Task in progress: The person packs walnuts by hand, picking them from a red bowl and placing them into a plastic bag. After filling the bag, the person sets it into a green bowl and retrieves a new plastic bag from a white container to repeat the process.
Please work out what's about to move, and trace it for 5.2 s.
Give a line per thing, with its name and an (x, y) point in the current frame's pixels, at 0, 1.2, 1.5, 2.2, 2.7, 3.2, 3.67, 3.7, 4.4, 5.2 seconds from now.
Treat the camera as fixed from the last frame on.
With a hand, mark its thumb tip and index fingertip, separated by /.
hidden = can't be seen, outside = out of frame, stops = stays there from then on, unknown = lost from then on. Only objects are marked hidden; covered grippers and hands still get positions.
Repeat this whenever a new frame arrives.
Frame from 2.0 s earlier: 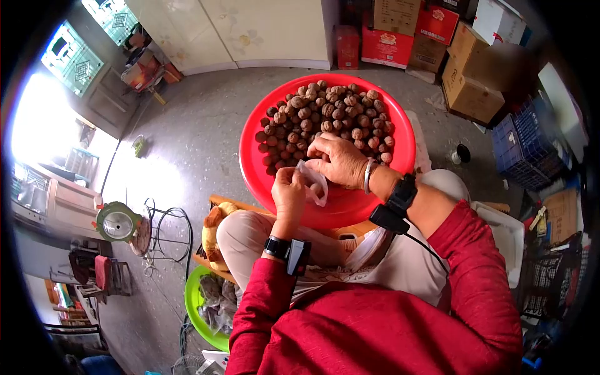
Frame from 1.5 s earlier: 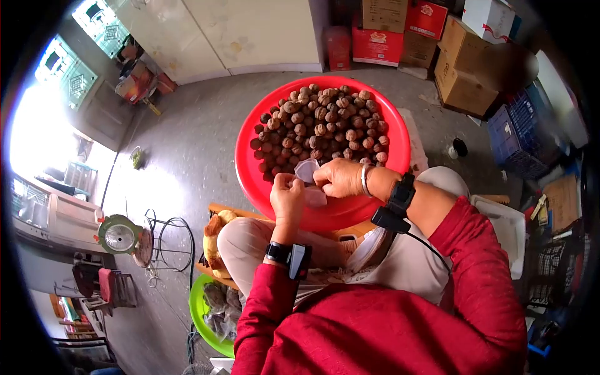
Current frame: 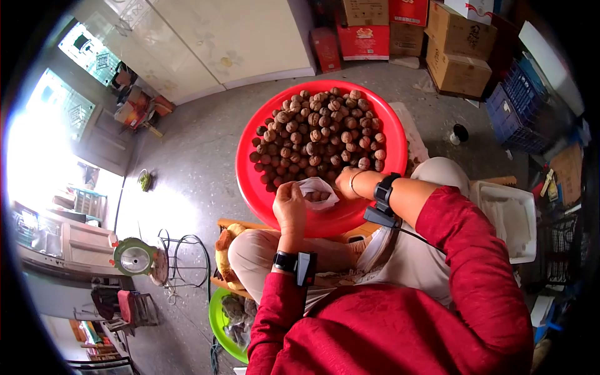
right hand: (354, 191)/(353, 187) (336, 159)/(335, 155) (348, 173)/(343, 169) (329, 156)/(331, 154) (319, 160)/(322, 150) (358, 171)/(356, 167) (353, 168)/(350, 166) (351, 166)/(349, 165) (324, 155)/(326, 149) (344, 170)/(337, 165)

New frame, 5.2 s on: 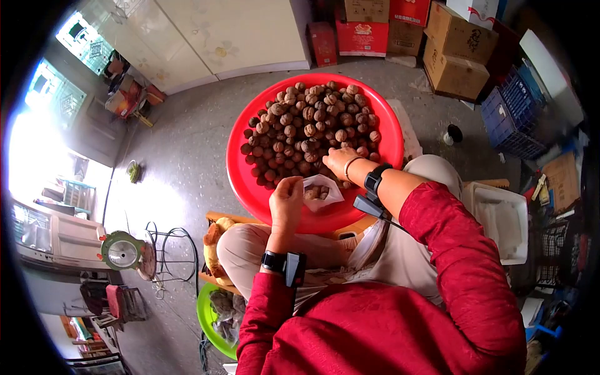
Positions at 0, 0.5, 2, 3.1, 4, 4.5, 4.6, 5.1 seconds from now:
translucent plastic bag: (320, 192) (318, 191) (314, 190) (316, 191) (314, 190) (313, 189) (312, 188) (310, 185)
left hand: (299, 179)/(301, 176) (297, 178)/(297, 176) (288, 178)/(290, 178) (293, 176)/(294, 174) (290, 176)/(294, 176) (289, 176)/(292, 175) (287, 175)/(291, 175) (281, 174)/(286, 175)
right hand: (337, 165)/(331, 160) (336, 158)/(331, 155) (338, 189)/(329, 182) (340, 170)/(340, 166) (314, 169)/(314, 163) (320, 171)/(315, 164) (321, 168)/(319, 164) (319, 163)/(323, 159)

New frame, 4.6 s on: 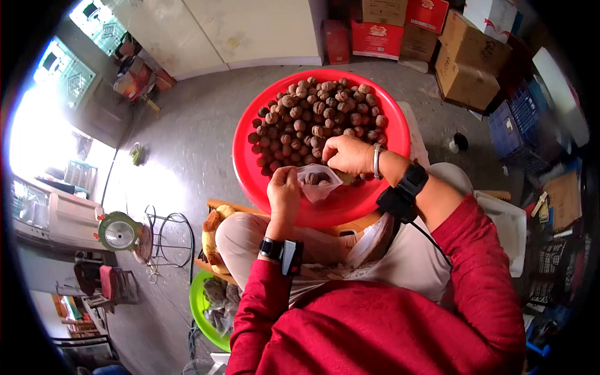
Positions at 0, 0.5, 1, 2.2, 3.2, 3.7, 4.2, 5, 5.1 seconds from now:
translucent plastic bag: (317, 182) (314, 179) (312, 180) (324, 187) (297, 183) (177, 296) (250, 330) stops
left hand: (293, 167)/(297, 167) (287, 165)/(292, 166) (289, 166)/(293, 166) (310, 180)/(309, 180) (292, 183)/(278, 179) (161, 303)/(166, 303) (235, 339)/(240, 340) (249, 334)/(238, 335) (246, 334)/(234, 332)
right hand: (328, 162)/(326, 158) (326, 157)/(330, 154) (312, 163)/(310, 150) (329, 170)/(326, 169) (310, 157)/(314, 149) (326, 150)/(327, 146) (335, 147)/(337, 145) (349, 145)/(352, 143) (348, 146)/(351, 144)

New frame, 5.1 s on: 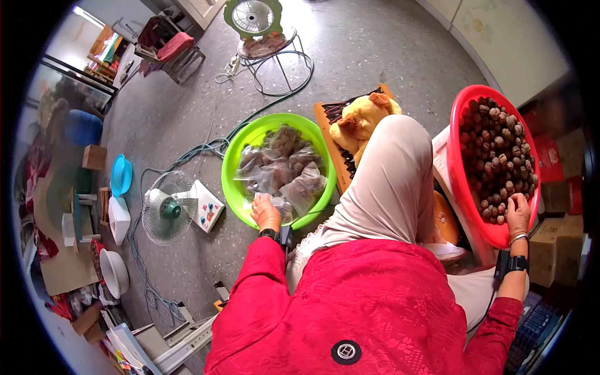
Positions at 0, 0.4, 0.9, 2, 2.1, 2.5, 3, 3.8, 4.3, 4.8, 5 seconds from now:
translucent plastic bag: hidden hidden hidden hidden hidden hidden (469, 341) (513, 337) (537, 217) (490, 185) (489, 185)
left hand: (268, 203)/(260, 191) (282, 206)/(283, 204) (283, 204)/(276, 195) (458, 125)/(450, 132) (482, 136)/(474, 141) (499, 147)/(494, 155) (493, 157)/(489, 161) (502, 156)/(499, 160) (500, 168)/(496, 170) (498, 177)/(491, 182) (498, 178)/(491, 182)
right hand: (512, 195)/(514, 197) (510, 198)/(511, 197) (519, 202)/(518, 200) (523, 319)/(519, 322) (507, 334)/(504, 337) (471, 341)/(470, 345) (474, 339)/(469, 343) (525, 332)/(521, 333) (547, 202)/(542, 203) (496, 173)/(493, 176) (495, 172)/(491, 174)

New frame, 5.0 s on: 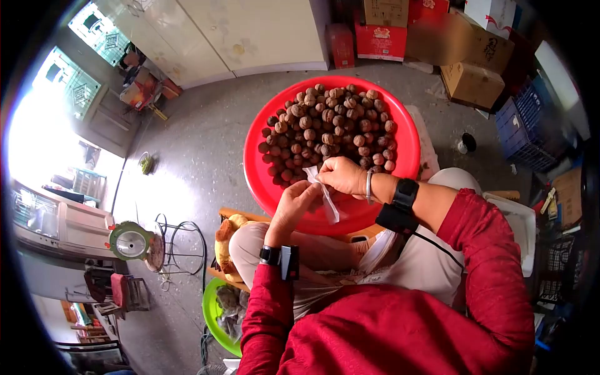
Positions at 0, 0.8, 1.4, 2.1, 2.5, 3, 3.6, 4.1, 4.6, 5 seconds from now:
translucent plastic bag: (322, 192) (325, 191) (332, 194) (328, 192) (326, 192) (324, 189) (320, 190) (334, 190) (338, 200) (339, 194)
light brown walnut: hidden hidden hidden hidden hidden (312, 148) (329, 174) (342, 195) hidden hidden
light brown walnut: hidden hidden hidden hidden hidden hidden hidden (340, 175) (335, 187) (334, 177)
left hand: (317, 183)/(320, 189) (309, 180)/(311, 186) (315, 184)/(314, 183) (313, 185)/(312, 184) (313, 183)/(311, 183) (309, 183)/(307, 180) (307, 177)/(307, 178) (317, 187)/(317, 186) stops
right hand: (316, 175)/(318, 178) (329, 177)/(330, 180) (352, 178)/(356, 184) (331, 152)/(324, 148) (325, 145)/(320, 143) (314, 150)/(313, 137) (324, 177)/(325, 167) (342, 178)/(337, 165) (343, 190)/(330, 180) (341, 183)/(330, 169)

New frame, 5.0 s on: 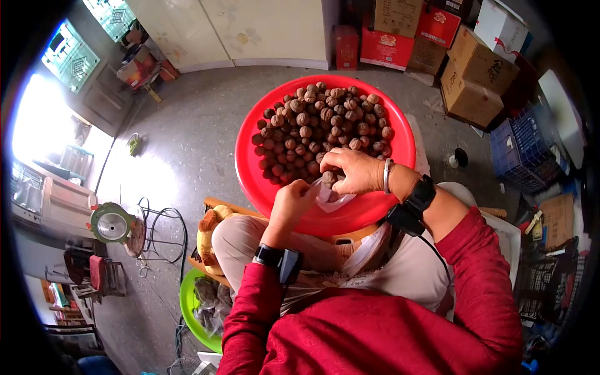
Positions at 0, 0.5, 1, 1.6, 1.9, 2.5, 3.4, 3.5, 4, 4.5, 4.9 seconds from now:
light brown walnut: (328, 177) (329, 192) hidden hidden hidden hidden hidden hidden hidden hidden hidden
brown walnut: hidden hidden hidden hidden hidden hidden hidden hidden hidden (341, 121) (328, 134)
right hand: (335, 184)/(325, 169) (335, 183)/(327, 166) (342, 157)/(343, 152) (326, 160)/(330, 152) (322, 161)/(326, 153) (321, 153)/(327, 150) (344, 137)/(348, 132) (348, 132)/(354, 127) (334, 125)/(346, 116) (340, 119)/(349, 115) (331, 136)/(337, 127)

